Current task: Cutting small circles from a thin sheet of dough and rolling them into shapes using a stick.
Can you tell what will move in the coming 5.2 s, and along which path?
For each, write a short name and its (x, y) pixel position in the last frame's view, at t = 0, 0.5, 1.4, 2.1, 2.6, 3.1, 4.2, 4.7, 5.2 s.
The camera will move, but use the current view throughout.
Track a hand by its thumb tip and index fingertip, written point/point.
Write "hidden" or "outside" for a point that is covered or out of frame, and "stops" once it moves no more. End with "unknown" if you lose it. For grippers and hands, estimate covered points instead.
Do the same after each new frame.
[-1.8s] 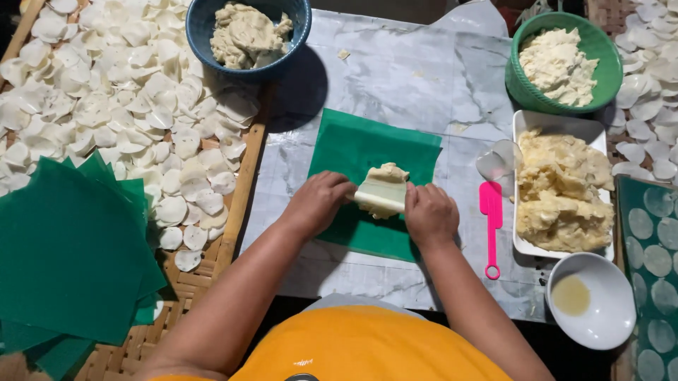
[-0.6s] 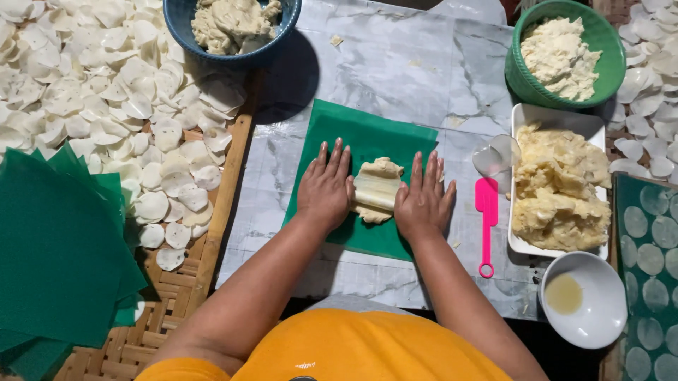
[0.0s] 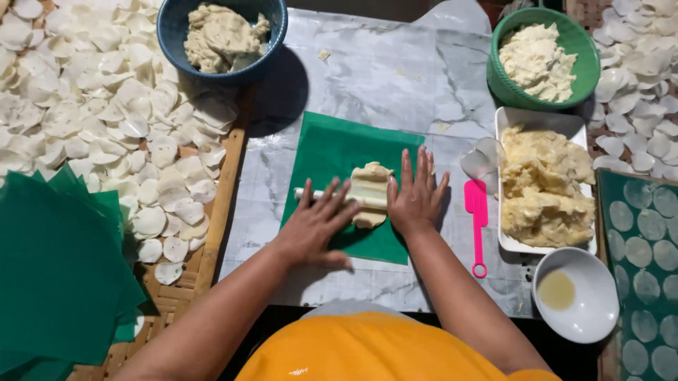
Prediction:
white rolling stick: (362, 200) (370, 177) (364, 210) (366, 206) (363, 172) (371, 173) (361, 168) (361, 182) (356, 203)
flattened piece of dough: (370, 194) (373, 169) (367, 186) (368, 196) (362, 192) (369, 189) (363, 181) (365, 179) (370, 180)
green plastic sheet: (353, 186) (353, 170) (350, 180) stops
left hand: (353, 271)/(363, 203) (359, 184)/(347, 153) (335, 196)/(329, 161) (337, 195)/(328, 168) (341, 128)/(328, 104) (340, 165)/(342, 139) (335, 161)/(327, 132) (332, 143)/(318, 112) (345, 236)/(337, 192)
right hand: (391, 179)/(405, 150) (397, 147)/(407, 131) (397, 197)/(409, 171) (393, 198)/(402, 172) (381, 136)/(395, 116) (407, 168)/(414, 147) (389, 166)/(402, 137) (394, 151)/(409, 124) (394, 199)/(403, 177)

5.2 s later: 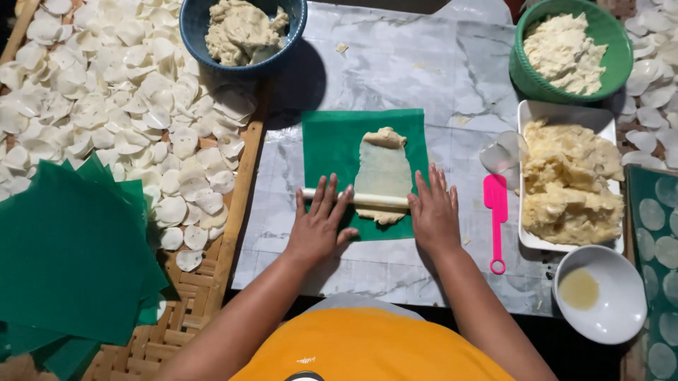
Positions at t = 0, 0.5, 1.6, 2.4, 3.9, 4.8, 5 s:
white rolling stick: (370, 199) (375, 191) (369, 203) (370, 227) (388, 156) (387, 129) (385, 135)
flattened piece of dough: (383, 176) (391, 173) (389, 170) (385, 182) (381, 192) (383, 183) (383, 179)
green plastic sheet: (366, 175) (378, 167) (372, 161) stops
left hand: (359, 232)/(351, 188) (352, 209)/(357, 173) (335, 190)/(329, 160) (337, 202)/(333, 169) (360, 121)/(350, 88) (365, 85)/(357, 57) (364, 108)/(351, 77)
right hand: (408, 195)/(417, 172) (413, 213)/(418, 190) (406, 193)/(416, 166) (406, 214)/(414, 185) (425, 133)/(439, 113) (421, 107)/(431, 77) (414, 124)/(427, 96)

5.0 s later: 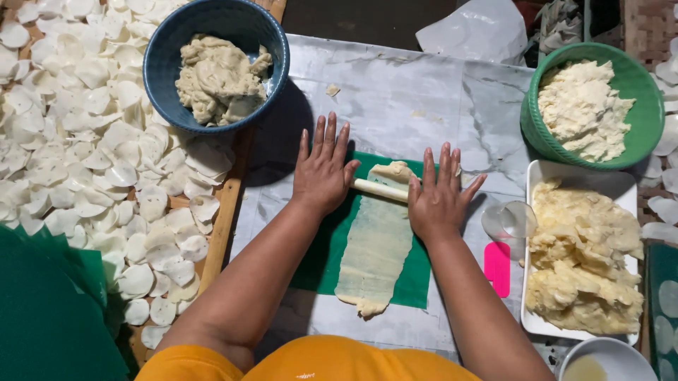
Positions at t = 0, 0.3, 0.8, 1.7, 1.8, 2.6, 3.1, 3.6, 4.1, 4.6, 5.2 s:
white rolling stick: (381, 190) (376, 203) (383, 182) (383, 166) (382, 170) (383, 192) (388, 163) (387, 162) (384, 161) (382, 188) (378, 197)
flattened piece of dough: (378, 239) (375, 241) (376, 244) (373, 236) (374, 236) (375, 238) (380, 234) (382, 235) (381, 230) (382, 228) (385, 221)
left hand: (359, 162)/(346, 126) (346, 199)/(345, 187) (351, 186)/(365, 169) (358, 127)/(352, 99) (355, 135)/(347, 104) (346, 182)/(346, 171) (362, 141)/(360, 114) (365, 130)/(359, 98) (360, 130)/(356, 102) (353, 180)/(345, 151) (348, 163)/(341, 127)
right hand: (414, 179)/(429, 149) (397, 217)/(408, 205) (409, 189)/(425, 160) (402, 150)/(422, 129) (400, 157)/(423, 132) (414, 211)/(414, 193) (405, 166)/(433, 141) (400, 160)/(433, 134) (400, 161)/(428, 135) (399, 209)/(416, 185) (411, 180)/(430, 152)

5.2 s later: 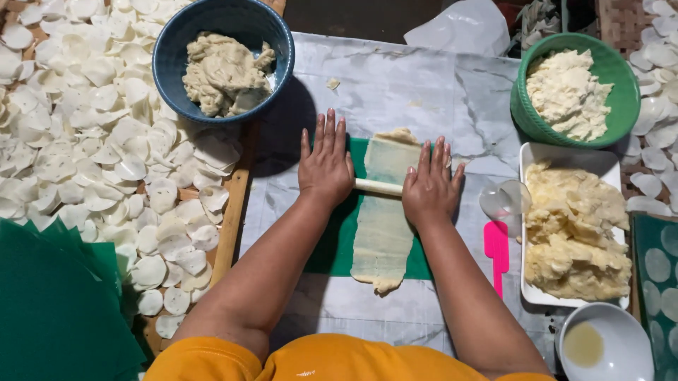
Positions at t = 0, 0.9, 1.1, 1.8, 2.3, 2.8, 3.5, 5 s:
white rolling stick: (379, 187) (384, 218) (377, 238) (377, 261) (381, 290) (367, 295) (365, 308) (362, 311)
pink plastic spatula: (497, 266) (497, 266) (497, 266) (497, 266) (497, 266) (481, 267) (371, 286) (401, 139)
left hand: (349, 155)/(342, 120) (356, 169)/(338, 135) (344, 207)/(336, 173) (343, 218)/(321, 185) (353, 286)/(348, 256) (348, 294)/(351, 283) (350, 310)/(352, 299) (345, 313)/(354, 288)
right hand: (410, 170)/(427, 143) (418, 182)/(434, 156) (412, 221)/(423, 192) (405, 221)/(414, 192) (414, 289)/(426, 257) (482, 286)/(496, 271) (397, 281)/(392, 278) (421, 144)/(411, 140)

